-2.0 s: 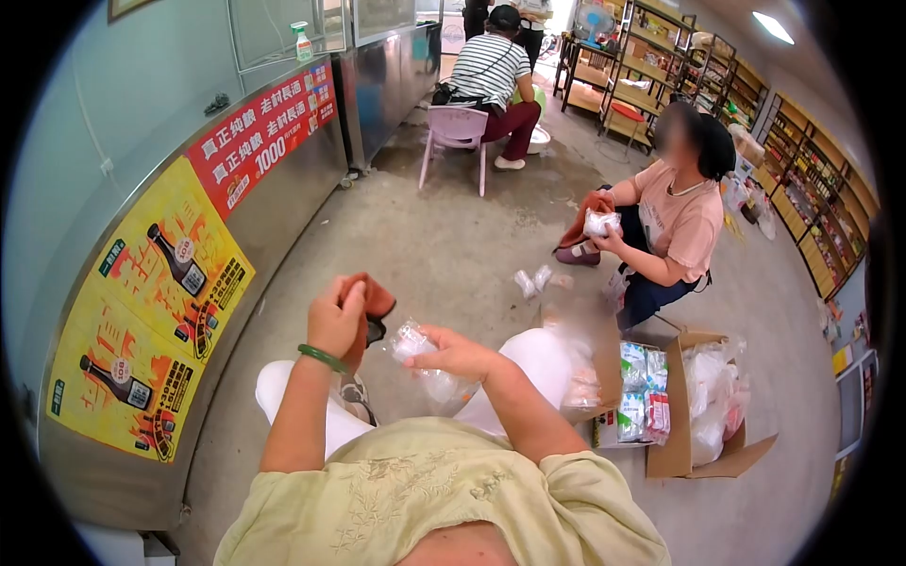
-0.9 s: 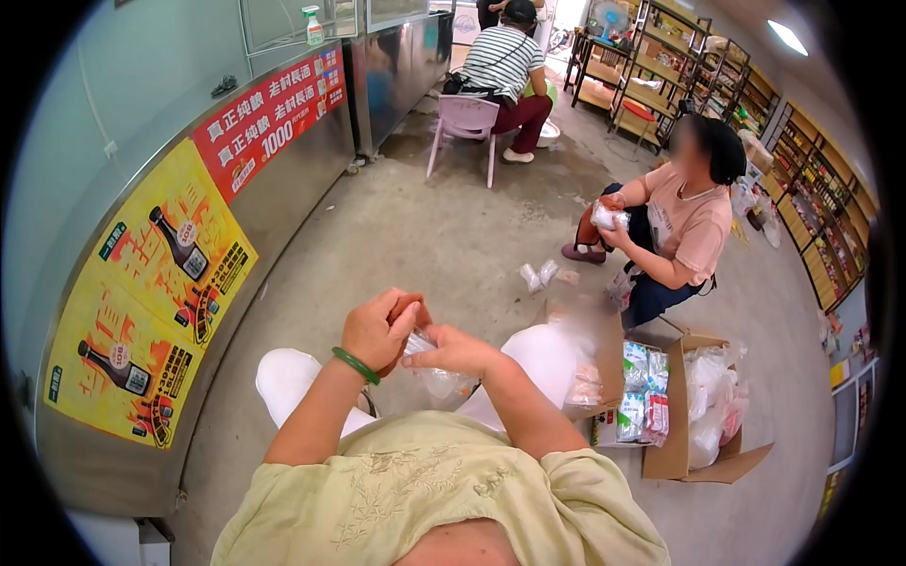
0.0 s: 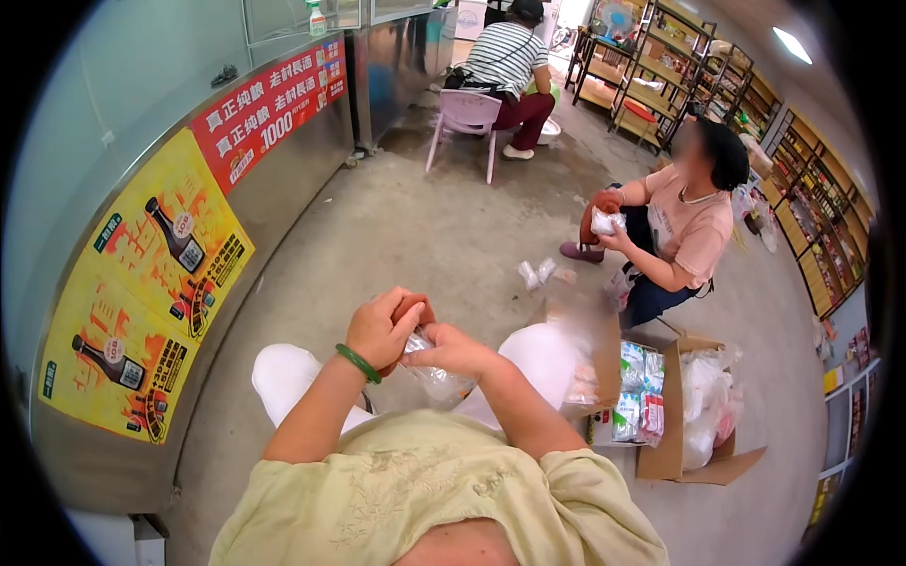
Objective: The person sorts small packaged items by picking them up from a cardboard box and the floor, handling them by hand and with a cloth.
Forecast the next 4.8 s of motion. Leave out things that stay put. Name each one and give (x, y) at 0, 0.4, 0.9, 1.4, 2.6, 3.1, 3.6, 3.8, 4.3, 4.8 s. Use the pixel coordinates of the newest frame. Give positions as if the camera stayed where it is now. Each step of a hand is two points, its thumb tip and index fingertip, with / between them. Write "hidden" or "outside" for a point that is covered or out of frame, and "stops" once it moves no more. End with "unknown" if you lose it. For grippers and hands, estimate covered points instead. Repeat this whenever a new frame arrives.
rust-orange cloth with black trim: (411, 311) (373, 301) (387, 323) (382, 336) (385, 336) stops
small clear packet with white contents: (429, 362) (422, 357) (433, 302) (422, 318) (418, 303) stops
left hand: (416, 309)/(416, 304) (377, 281)/(378, 285) (394, 282)/(407, 279) (403, 304)/(407, 302) (394, 285)/(397, 285) stops
right hand: (403, 360)/(401, 348) (408, 365)/(403, 353) (427, 304)/(424, 291) (413, 334)/(407, 314) (419, 323)/(418, 315) stops

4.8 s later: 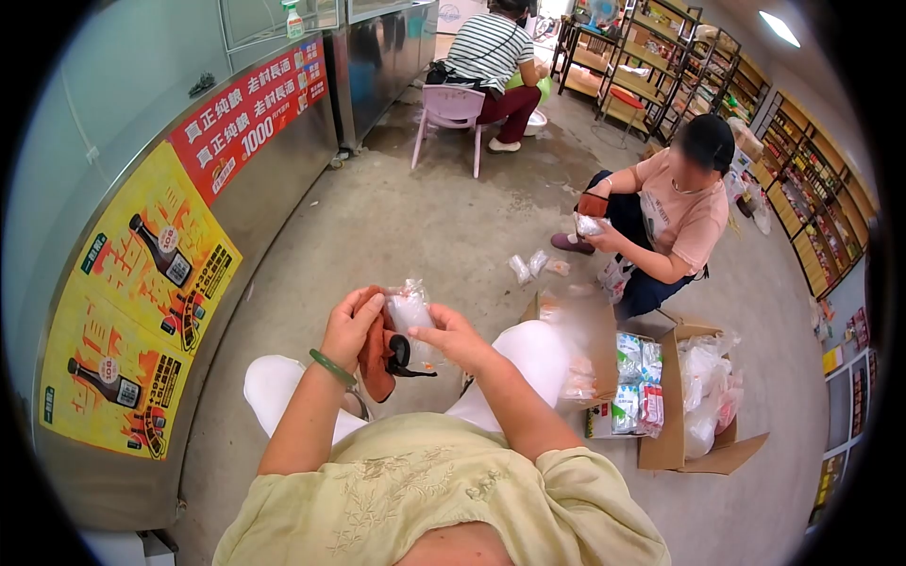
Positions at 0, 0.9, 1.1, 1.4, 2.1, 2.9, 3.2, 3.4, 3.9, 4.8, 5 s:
rust-orange cloth with black trim: (375, 348) (374, 327) (390, 355) (388, 346) (363, 334) (395, 315) (395, 309) (396, 313) (399, 311) (410, 307) (386, 322)
small clear packet with white contents: (409, 310) (429, 300) (432, 293) (461, 280) (589, 321) (569, 309) hidden hidden hidden hidden hidden
small clear packet with white contents: hidden hidden hidden hidden (546, 296) (546, 296) (546, 296) (539, 299) (547, 294) (397, 273) (401, 283)
left hand: (376, 294)/(383, 291) (374, 289)/(386, 282) (405, 309)/(409, 289) (399, 328)/(403, 308) (367, 303)/(369, 298) (402, 299)/(402, 297) (400, 298)/(398, 299) (399, 304)/(397, 305) (404, 304)/(404, 306) (370, 260)/(402, 260) (380, 273)/(408, 274)
right hand: (410, 329)/(410, 321) (418, 312)/(418, 296) (421, 298)/(428, 286) (472, 271)/(472, 263) (604, 316)/(597, 312) (573, 315)/(573, 317) (546, 283)/(547, 281) (542, 297)/(539, 293) (544, 295)/(547, 286) (454, 301)/(435, 269) (461, 306)/(447, 294)

